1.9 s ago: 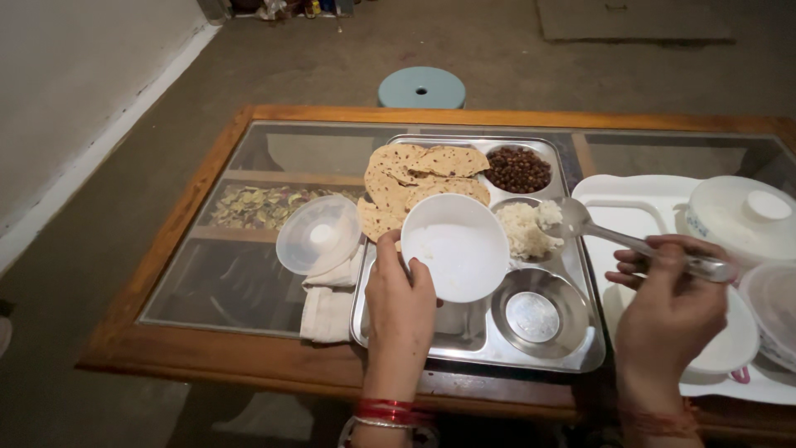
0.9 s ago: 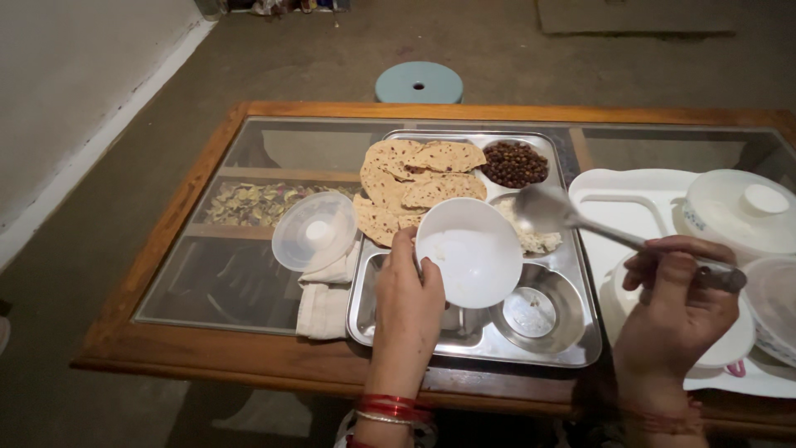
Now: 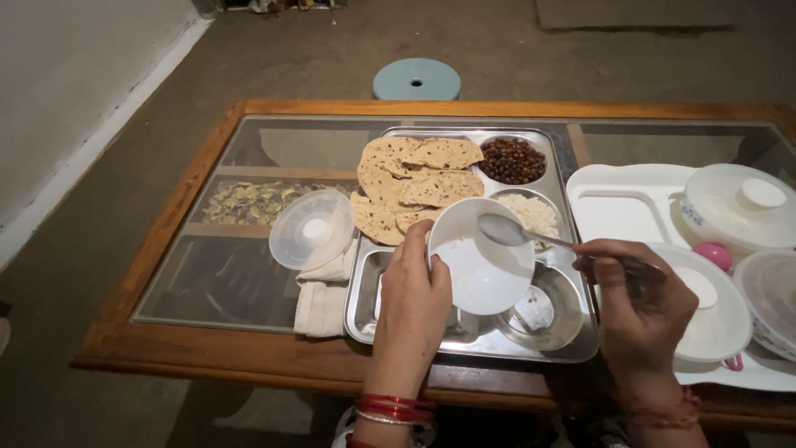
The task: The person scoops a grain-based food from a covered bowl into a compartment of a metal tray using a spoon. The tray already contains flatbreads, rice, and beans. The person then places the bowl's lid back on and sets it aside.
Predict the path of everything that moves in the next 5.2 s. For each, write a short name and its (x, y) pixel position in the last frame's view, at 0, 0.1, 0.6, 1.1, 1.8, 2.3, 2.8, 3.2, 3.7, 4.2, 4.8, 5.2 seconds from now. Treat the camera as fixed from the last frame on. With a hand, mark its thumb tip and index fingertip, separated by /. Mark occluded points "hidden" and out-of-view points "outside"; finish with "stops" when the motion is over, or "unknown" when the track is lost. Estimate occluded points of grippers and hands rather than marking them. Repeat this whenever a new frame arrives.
empty white bowl: (481, 256) (480, 256) (475, 246) (494, 248) (459, 246) (465, 253) (462, 257) (443, 263) (425, 285) (419, 287) stops
steel serving spoon: (560, 244) (560, 252) (529, 267) (546, 245) (576, 231) (579, 241) (506, 257) (486, 265) (466, 273) (496, 243) (474, 252) (475, 260)
left hand: (433, 254)/(429, 222) (432, 253)/(428, 221) (430, 254)/(419, 215) (448, 252)/(438, 214) (417, 256)/(403, 228) (421, 254)/(410, 234) (416, 257)/(410, 239) (399, 265)/(402, 254) (379, 277)/(384, 262) (362, 248)/(347, 242) (335, 256)/(332, 236) (335, 254)/(336, 243)
right hand: (600, 252)/(587, 248) (602, 250)/(586, 248) (582, 246)/(558, 257) (610, 244)/(589, 244) (590, 252)/(591, 244) (656, 235)/(632, 249) (560, 243)/(541, 246) (507, 251)/(495, 249) (515, 248)/(505, 263) (553, 236)/(542, 244) (514, 254)/(513, 256) (510, 270)/(518, 271)

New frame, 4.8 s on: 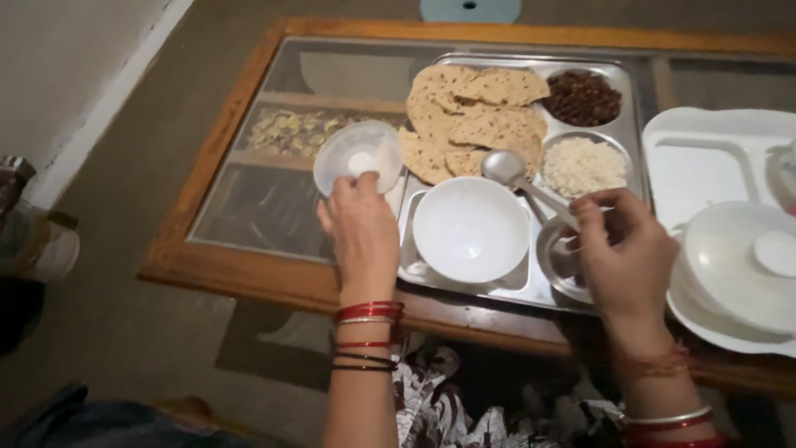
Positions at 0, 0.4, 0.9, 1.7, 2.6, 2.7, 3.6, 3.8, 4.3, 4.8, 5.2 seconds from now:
empty white bowl: (471, 230) (471, 230) (471, 230) (474, 241) (484, 231) (489, 227) (537, 214) (537, 218) (528, 242) (552, 222) (551, 223)
steel serving spoon: (545, 199) (555, 208) (521, 154) stops
translucent lid with white knob: (359, 161) (357, 164) (384, 151) (475, 232) (484, 222) (489, 218) (537, 211) (537, 214) (525, 242) (553, 217) (553, 219)
left hand: (376, 195)/(374, 173) (378, 192)/(379, 181) (358, 151)/(343, 133) (421, 196)/(418, 189) (440, 204)/(426, 212) (445, 200)/(433, 219) (488, 165)/(498, 173) (486, 169)/(497, 179) (500, 170)/(495, 180) (515, 166)/(513, 166) (514, 164)/(511, 164)
right hand: (584, 203)/(582, 206) (578, 221)/(585, 223) (590, 201)/(598, 189) (525, 229)/(524, 195) (523, 217)/(546, 201) (525, 219)/(542, 203) (582, 201)/(559, 188) (580, 206)/(560, 191) (565, 219)/(538, 217) (603, 197)/(570, 181) (598, 198)/(569, 186)

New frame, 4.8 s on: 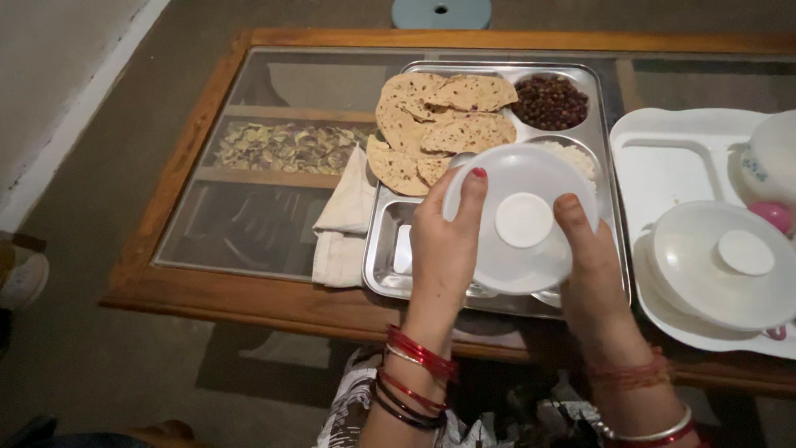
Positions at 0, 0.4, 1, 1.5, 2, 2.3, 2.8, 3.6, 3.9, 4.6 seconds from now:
empty white bowl: (521, 224) (520, 225) (525, 223) (530, 223) (525, 224) (521, 227) (555, 220) (752, 110) (704, 144) (681, 158)
translucent lid with white knob: (522, 219) (523, 221) (528, 220) (532, 219) (528, 219) (524, 222) (556, 214) (759, 87) (709, 124) (689, 139)
left hand: (481, 171)/(482, 170) (479, 168)/(479, 168) (490, 171)/(491, 173) (501, 177)/(494, 171) (496, 179)/(494, 174) (493, 179)/(487, 173) (524, 191)/(496, 173) (735, 66)/(700, 61) (692, 107)/(647, 107) (656, 121)/(632, 115)
right hand: (569, 198)/(539, 183) (565, 199)/(539, 187) (570, 197)/(546, 194) (574, 196)/(547, 186) (562, 197)/(543, 189) (556, 199)/(538, 197) (592, 187)/(588, 180) outside (753, 106)/(786, 108) (734, 124)/(740, 106)

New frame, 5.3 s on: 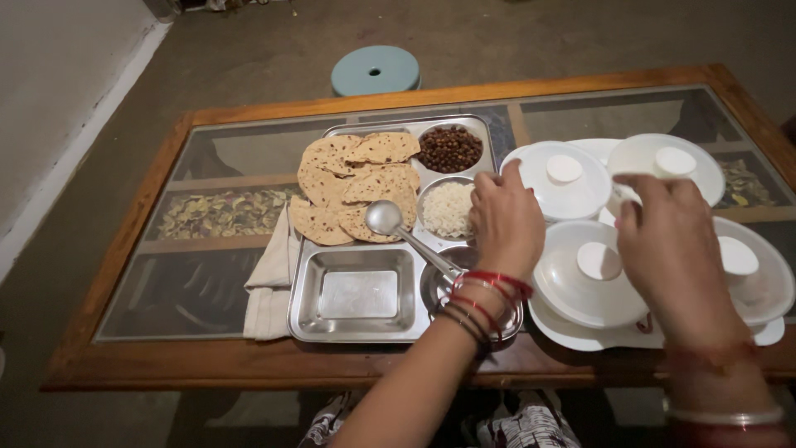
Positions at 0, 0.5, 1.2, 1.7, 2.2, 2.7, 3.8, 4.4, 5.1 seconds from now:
white bowl of brown grain food: (745, 284) (745, 284) (733, 283) (734, 288) (746, 280) (656, 221) (415, 297) (443, 290) (432, 291)
translucent lid with white knob: (736, 264) (736, 264) (727, 265) (730, 269) (748, 257) (658, 204) (427, 284) (458, 280) (455, 280)
left hand: (528, 190)/(515, 163) (564, 250)/(549, 216) (709, 270)/(687, 241) (725, 280)/(672, 227) (731, 266)/(685, 207) (652, 222)/(584, 156) (427, 309)/(380, 257) (454, 313)/(413, 249) (461, 344)/(435, 231)
right hand: (626, 207)/(625, 181) (627, 258)/(620, 234) (738, 270)/(781, 254) (770, 287)/(782, 295) outside (708, 216)/(722, 209) (460, 270)/(477, 261) (490, 273)/(500, 244) (451, 269)/(475, 235)

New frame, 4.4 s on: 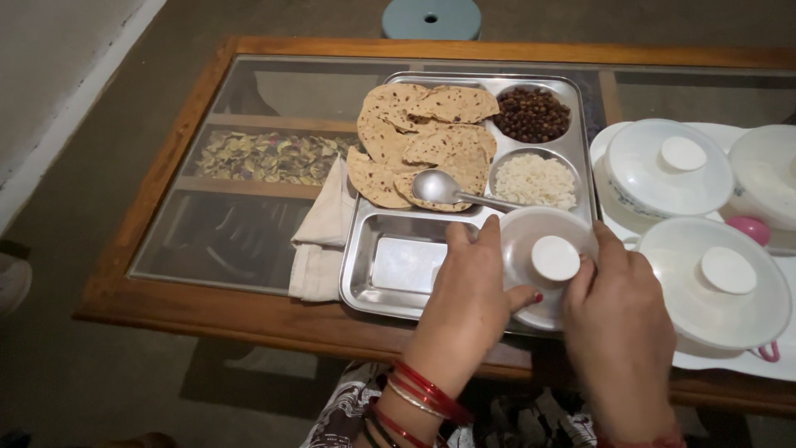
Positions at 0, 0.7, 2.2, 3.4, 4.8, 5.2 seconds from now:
white bowl of brown grain food: (545, 276) (532, 275) (534, 282) (538, 281) (557, 289) (551, 278)
translucent lid with white knob: (550, 264) (550, 264) (558, 267) (564, 269) (656, 256) outside
left hand: (536, 300)/(490, 220) (539, 336)/(523, 202) (549, 349)/(539, 198) (552, 340)/(520, 186) (605, 325)/(583, 198) (644, 326)/(624, 230)
right hand: (584, 260)/(597, 227) (541, 250)/(575, 212) (528, 237)/(562, 205) (533, 258)/(560, 208) (613, 246)/(673, 204) (789, 244)/outside

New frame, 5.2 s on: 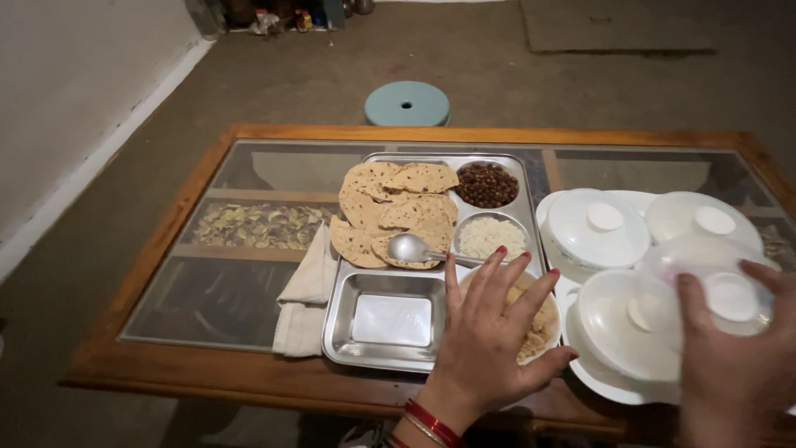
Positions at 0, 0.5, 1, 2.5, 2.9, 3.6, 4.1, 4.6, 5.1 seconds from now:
translucent lid with white knob: (719, 296) (777, 330) (751, 332) (712, 338) stops
left hand: (576, 354)/(551, 274) (661, 381)/(648, 304) (653, 366)/(643, 294) (467, 277)/(451, 248) (455, 277)/(443, 253) (455, 279)/(447, 260) (487, 281)/(481, 257) (508, 284)/(504, 256) (487, 276)/(491, 252)
right hand: (683, 284)/(742, 278) (747, 315)/(787, 321) (717, 317)/(769, 321) (511, 278)/(523, 260) (510, 284)/(517, 262) (507, 286)/(506, 260) (515, 282)/(511, 257) (529, 284)/(525, 259) (537, 284)/(527, 255)

